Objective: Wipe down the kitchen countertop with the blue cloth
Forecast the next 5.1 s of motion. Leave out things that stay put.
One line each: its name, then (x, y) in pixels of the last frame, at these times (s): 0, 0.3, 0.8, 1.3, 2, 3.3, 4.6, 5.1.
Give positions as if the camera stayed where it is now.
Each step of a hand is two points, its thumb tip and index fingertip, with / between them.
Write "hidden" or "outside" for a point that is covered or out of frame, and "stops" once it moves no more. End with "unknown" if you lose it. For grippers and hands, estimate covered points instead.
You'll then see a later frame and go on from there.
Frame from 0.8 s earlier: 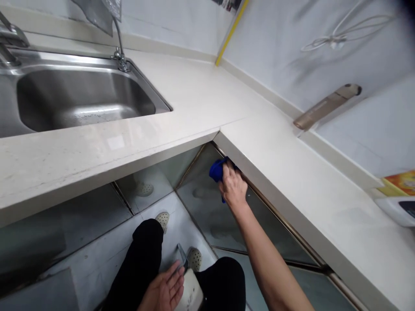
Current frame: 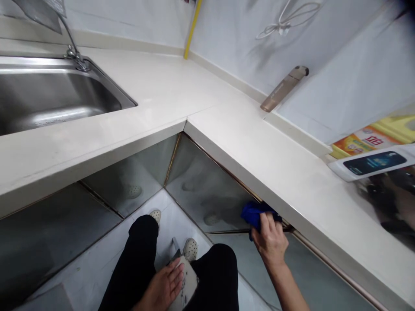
blue cloth: (257, 214) (227, 188) (195, 162) (166, 156) (110, 183) (125, 174) (98, 189) (98, 201)
left hand: (172, 269)/(178, 261) (171, 265)/(176, 260) (155, 254)/(163, 246) (160, 259)/(169, 254) (153, 249)/(160, 238) (31, 196)/(34, 145) (40, 197)/(39, 147) (43, 204)/(42, 150)
right hand: (255, 224)/(260, 210) (229, 199)/(230, 184) (202, 173)/(199, 157) (172, 146)/(174, 138) (117, 190)/(112, 172) (141, 181)/(128, 164) (112, 194)/(109, 173) (88, 212)/(83, 188)

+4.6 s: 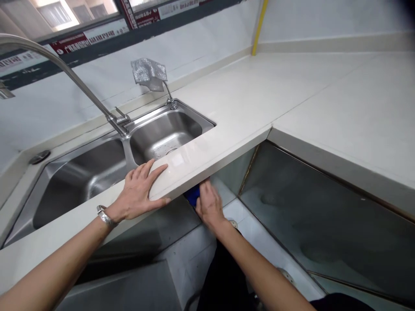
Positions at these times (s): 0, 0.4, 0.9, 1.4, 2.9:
blue cloth: (193, 194) (194, 204) (159, 230) (141, 241) (145, 242)
left hand: (170, 199)/(166, 166) (171, 203)/(167, 168) stops
right hand: (203, 199)/(199, 181) (188, 211)/(184, 192) (152, 236)/(146, 224) (124, 250)/(114, 240) (114, 259)/(103, 255)

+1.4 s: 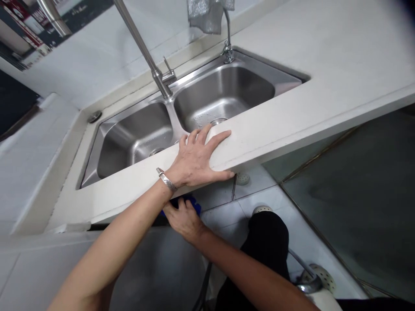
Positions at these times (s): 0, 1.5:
right hand: (170, 210)/(161, 199) (160, 214)/(150, 209)

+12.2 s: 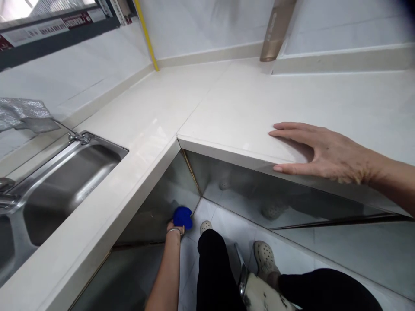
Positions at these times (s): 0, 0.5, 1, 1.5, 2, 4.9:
blue cloth: hidden (194, 181) (190, 178) (185, 174) (169, 211) hidden

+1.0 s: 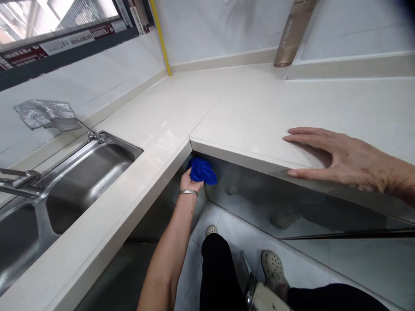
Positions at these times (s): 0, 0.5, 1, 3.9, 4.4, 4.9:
blue cloth: (198, 180) (194, 175) (177, 211) hidden hidden hidden

